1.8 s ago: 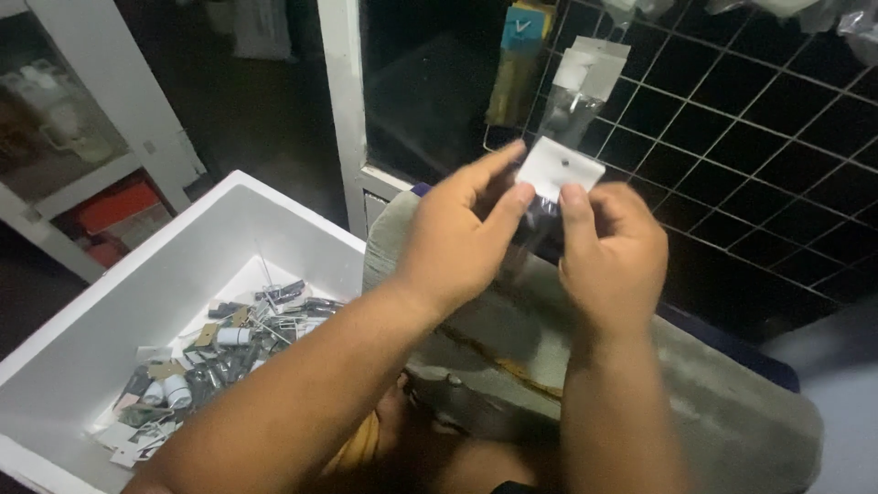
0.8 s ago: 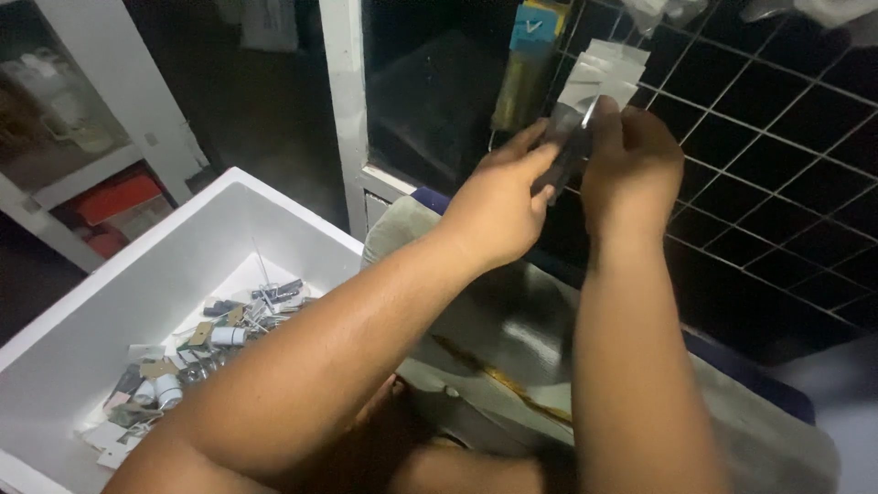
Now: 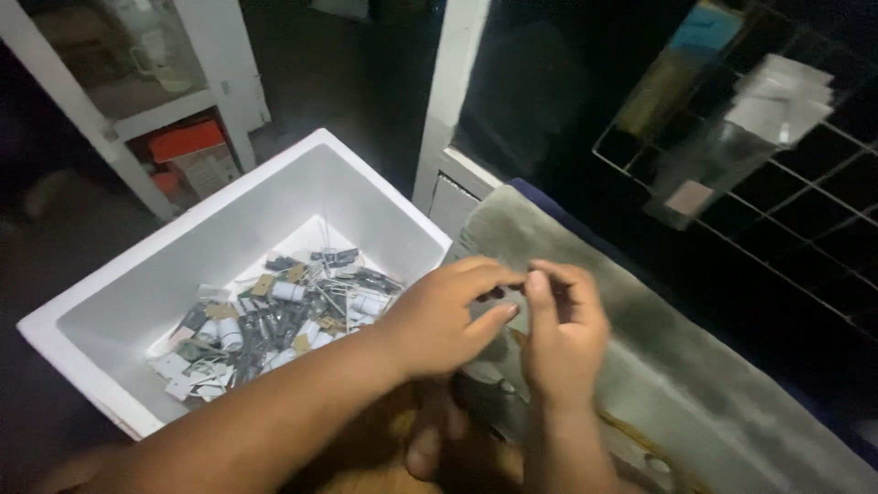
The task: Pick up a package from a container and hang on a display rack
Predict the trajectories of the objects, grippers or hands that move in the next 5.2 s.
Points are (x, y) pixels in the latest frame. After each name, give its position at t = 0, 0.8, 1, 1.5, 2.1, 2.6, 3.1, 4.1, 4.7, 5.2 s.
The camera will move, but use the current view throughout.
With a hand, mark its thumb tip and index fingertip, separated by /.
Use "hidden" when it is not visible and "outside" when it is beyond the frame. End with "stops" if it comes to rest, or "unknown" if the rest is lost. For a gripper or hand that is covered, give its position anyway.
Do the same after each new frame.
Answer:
left hand: (515, 306)/(522, 280) (290, 345)/(295, 327) (281, 336)/(282, 319) (255, 332)/(259, 330) (218, 317)/(228, 319) (238, 313)/(244, 312) (228, 314)/(237, 308) (228, 310)/(237, 311) (220, 321)/(225, 316) (258, 294)/(255, 297)
right hand: (535, 274)/(533, 265) (316, 320)/(323, 320) (304, 339)/(318, 331) (284, 329)/(293, 314) (266, 382)/(264, 359) (272, 410)/(267, 383) (262, 398)/(258, 369) (273, 380)/(267, 357) (283, 316)/(285, 314) (284, 327)/(286, 324)

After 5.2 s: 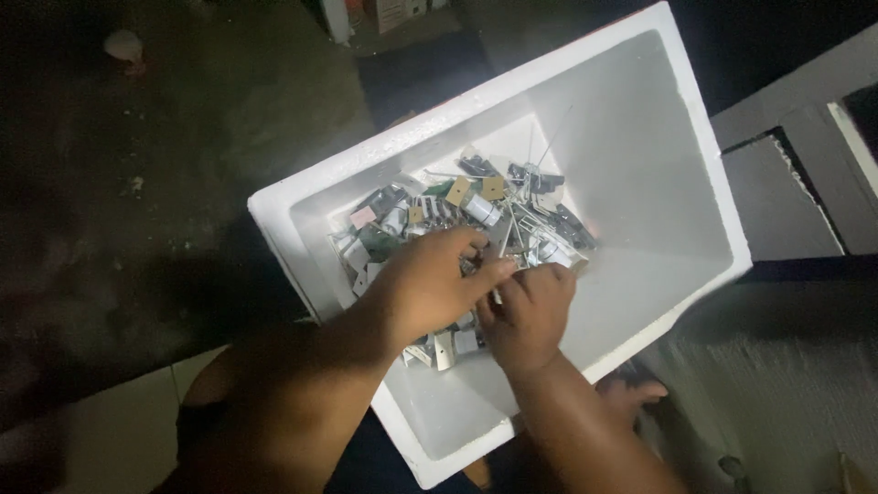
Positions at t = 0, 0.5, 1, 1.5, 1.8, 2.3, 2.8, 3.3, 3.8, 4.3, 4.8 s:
clear packet with white header card: (490, 279) (483, 268) (486, 273) (487, 273) (495, 282) (562, 323) (682, 393) outside outside hidden outside
left hand: (503, 261)/(477, 242) (471, 235)/(470, 236) (474, 245)/(475, 239) (481, 239)/(471, 229) (495, 257)/(494, 255) (551, 294)/(539, 286) (679, 367)/(663, 371) outside unknown
right hand: (485, 281)/(493, 283) (502, 254)/(514, 234) (513, 258)/(509, 264) (515, 260)/(507, 273) (525, 268)/(511, 274) (593, 314)/(592, 309) (719, 393)/(706, 379) outside outside unknown

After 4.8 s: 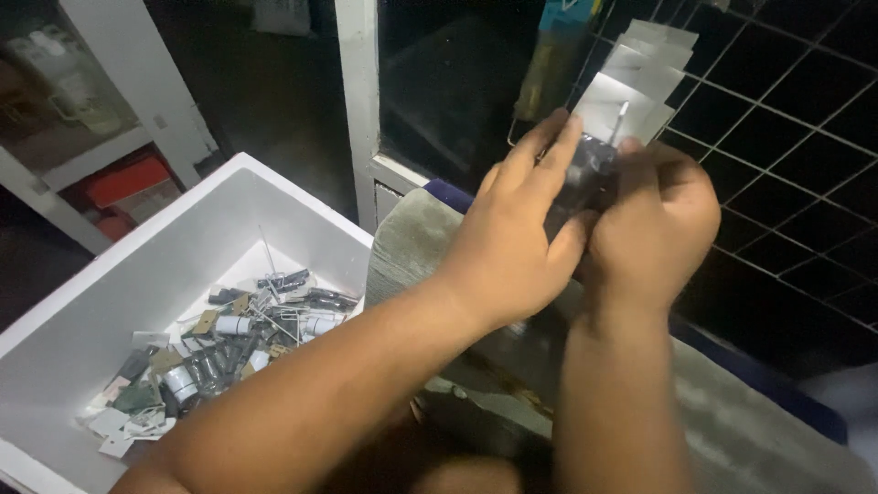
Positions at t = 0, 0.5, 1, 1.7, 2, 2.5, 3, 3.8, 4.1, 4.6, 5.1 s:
clear packet with white header card: (594, 158) (613, 134) (606, 145) hidden hidden hidden hidden hidden hidden hidden hidden
left hand: (581, 218)/(575, 117) (584, 234)/(594, 154) (513, 268)/(512, 188) (273, 338)/(278, 304) (210, 350)/(220, 327) (163, 359)/(177, 341) (149, 349)/(165, 333) (165, 359)/(178, 347) (164, 365)/(178, 358) (163, 357)/(177, 350) (160, 349)/(166, 353)
right hand: (631, 148)/(615, 154) (670, 123)/(638, 137) (661, 189)/(679, 177) (343, 288)/(356, 276) (277, 323)/(285, 315) (235, 363)/(240, 346) (201, 384)/(204, 377) (228, 439)/(231, 427) (209, 430)/(218, 416) (215, 411)/(231, 396) (215, 380)/(229, 364)

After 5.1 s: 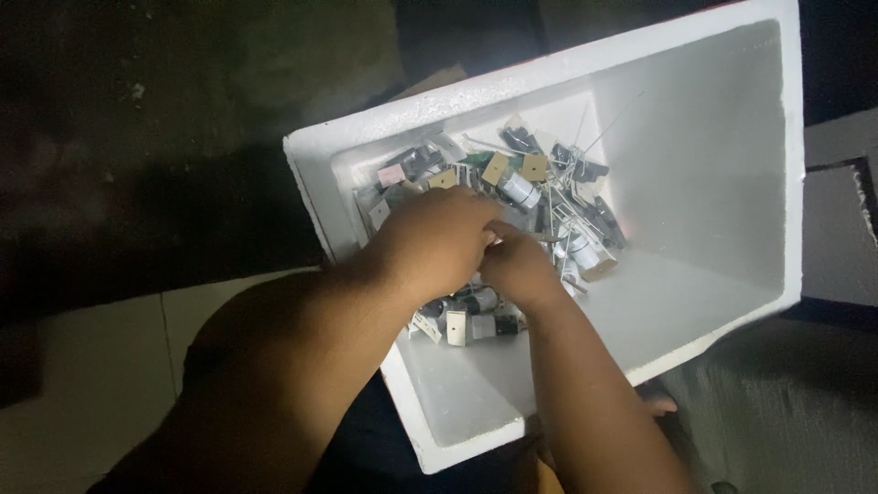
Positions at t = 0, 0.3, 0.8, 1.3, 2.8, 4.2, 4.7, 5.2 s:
clear packet with white header card: hidden hidden hidden (497, 232) (508, 210) (661, 369) outside outside
left hand: (494, 225)/(481, 218) (491, 235)/(481, 223) (491, 230)/(477, 221) (488, 220)/(482, 196) (497, 209)/(482, 184) (694, 349)/(654, 330) outside outside
right hand: (474, 253)/(481, 233) (487, 246)/(489, 232) (474, 252)/(474, 243) (507, 228)/(509, 206) (484, 260)/(494, 227) (694, 388)/(716, 339) outside outside

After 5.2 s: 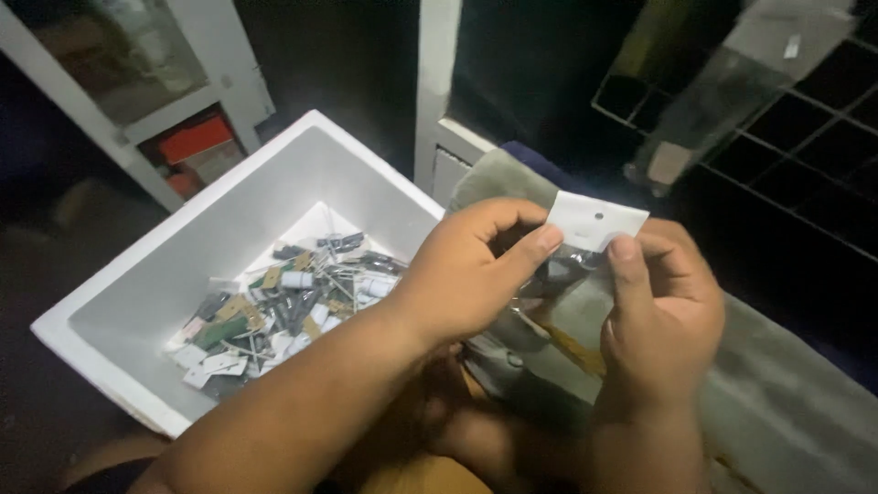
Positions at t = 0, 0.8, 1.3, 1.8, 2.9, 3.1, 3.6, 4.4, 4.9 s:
clear packet with white header card: (567, 266) (726, 132) (718, 112) (722, 112) hidden hidden hidden hidden hidden
left hand: (552, 230)/(563, 227) (710, 204)/(725, 77) (671, 183)/(719, 62) (660, 205)/(700, 86) (289, 305)/(299, 280) (268, 303)/(278, 282) (251, 302)/(264, 289) (242, 285)/(256, 275) (191, 260)/(207, 260)
right hand: (619, 238)/(609, 247) (794, 115)/(763, 134) (782, 77)/(763, 93) (784, 92)/(805, 93) (348, 323)/(356, 310) (327, 331)/(333, 319) (275, 371)/(274, 358) (291, 425)/(286, 413) (237, 390)/(250, 375)

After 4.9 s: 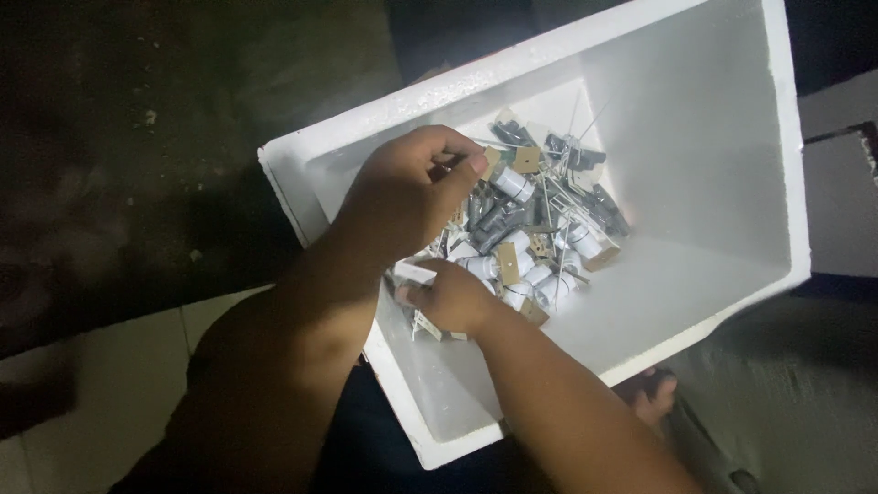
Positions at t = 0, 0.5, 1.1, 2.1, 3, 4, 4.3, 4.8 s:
clear packet with white header card: (416, 279) (455, 252) (463, 253) (485, 212) (500, 210) (580, 331) (644, 389) outside
left hand: (473, 156)/(477, 153) (478, 182)/(475, 170) (471, 207)/(469, 188) (469, 182)/(463, 173) (498, 179)/(481, 164) (589, 307)/(569, 308) (654, 369)/(630, 366) outside
right hand: (405, 296)/(413, 272) (465, 238)/(459, 224) (462, 221)/(463, 234) (480, 224)/(514, 178) (523, 237)/(498, 215) (640, 312)/(629, 308) (719, 391)/(680, 388) outside

